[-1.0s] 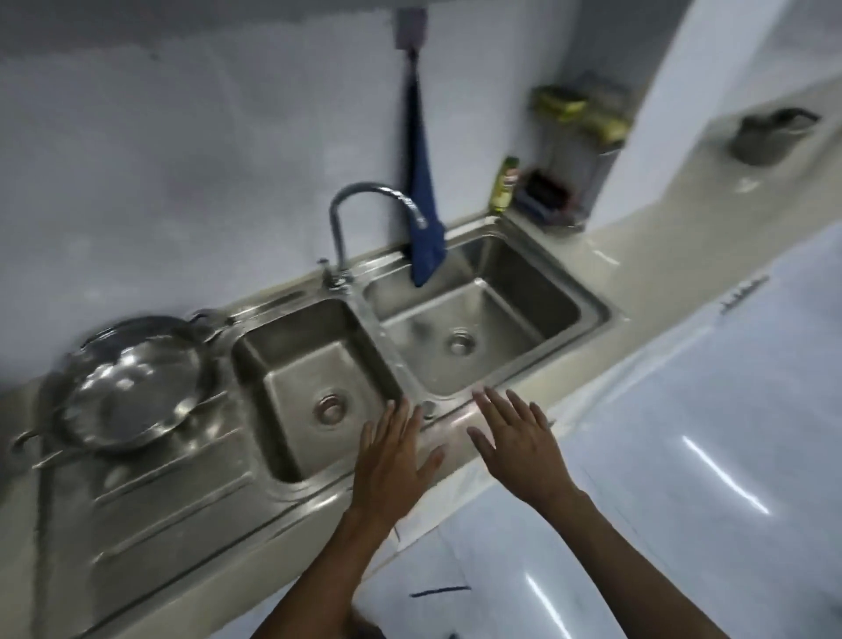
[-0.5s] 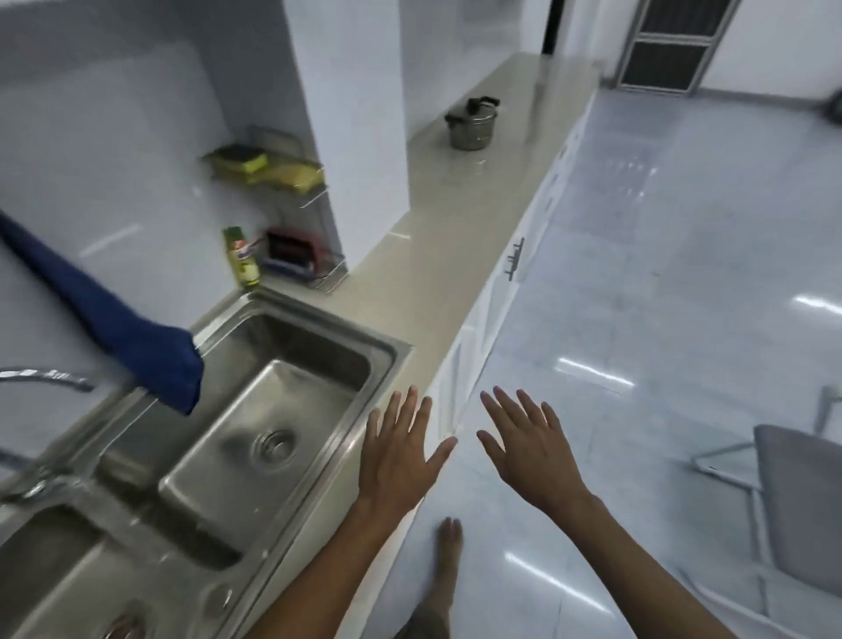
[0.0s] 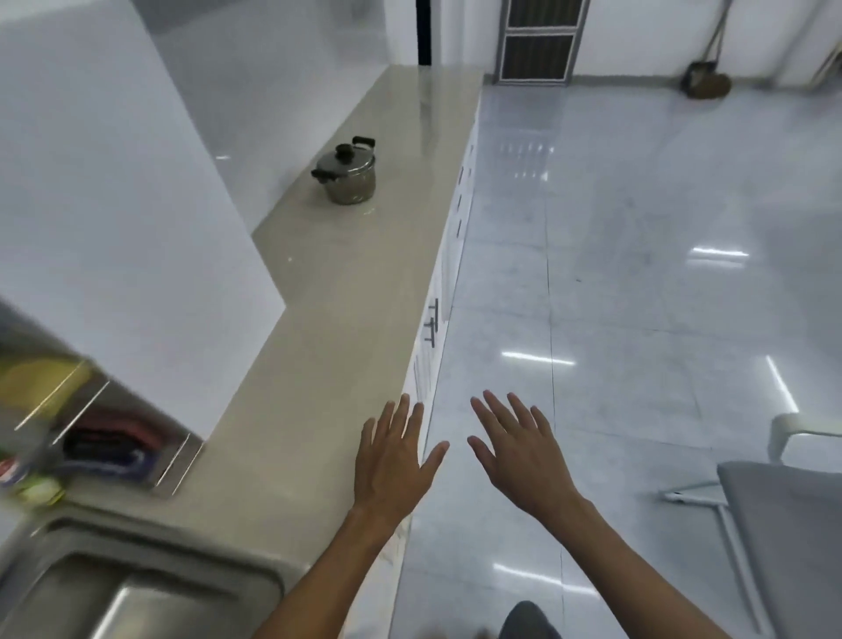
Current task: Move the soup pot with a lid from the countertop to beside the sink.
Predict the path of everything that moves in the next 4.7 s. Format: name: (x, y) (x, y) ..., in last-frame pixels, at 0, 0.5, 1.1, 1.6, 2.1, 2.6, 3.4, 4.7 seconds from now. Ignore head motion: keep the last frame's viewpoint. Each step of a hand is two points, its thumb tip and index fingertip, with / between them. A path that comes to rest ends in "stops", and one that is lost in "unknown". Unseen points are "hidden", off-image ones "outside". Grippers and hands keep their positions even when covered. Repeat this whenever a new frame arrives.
steel soup pot with lid and black handles: (347, 173) (347, 173) (347, 173) (347, 173) (349, 171) (357, 176) (408, 286) outside
left hand: (444, 441)/(417, 402) (479, 248)/(453, 236) (414, 168)/(392, 167) (342, 155)/(322, 159) (338, 165)/(332, 171) (356, 169)/(348, 175) (461, 276)/(449, 289) unknown
right hand: (471, 438)/(477, 404) (488, 261)/(487, 250) (444, 157)/(438, 149) (396, 130)/(387, 128) (370, 130)/(362, 134) (370, 134)/(360, 135) (386, 222)/(372, 230) outside

